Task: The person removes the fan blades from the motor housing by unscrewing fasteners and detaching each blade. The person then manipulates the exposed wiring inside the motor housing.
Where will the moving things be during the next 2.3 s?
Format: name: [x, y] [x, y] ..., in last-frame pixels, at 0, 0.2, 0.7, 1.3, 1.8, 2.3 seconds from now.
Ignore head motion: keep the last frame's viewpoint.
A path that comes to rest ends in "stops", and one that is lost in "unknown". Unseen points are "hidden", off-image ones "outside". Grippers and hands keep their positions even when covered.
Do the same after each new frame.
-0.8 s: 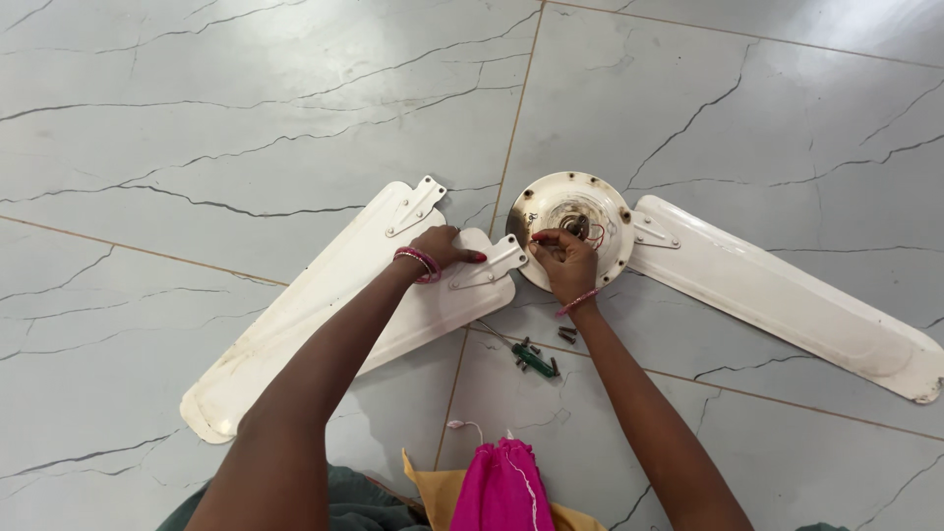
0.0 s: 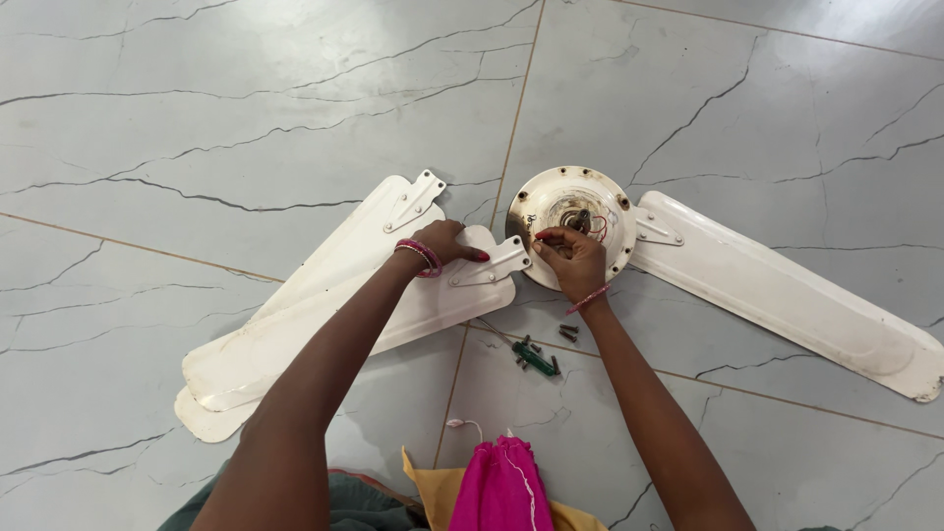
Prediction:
white fan blade with metal bracket: [351, 320] [350, 320] [350, 320] [364, 332] stops

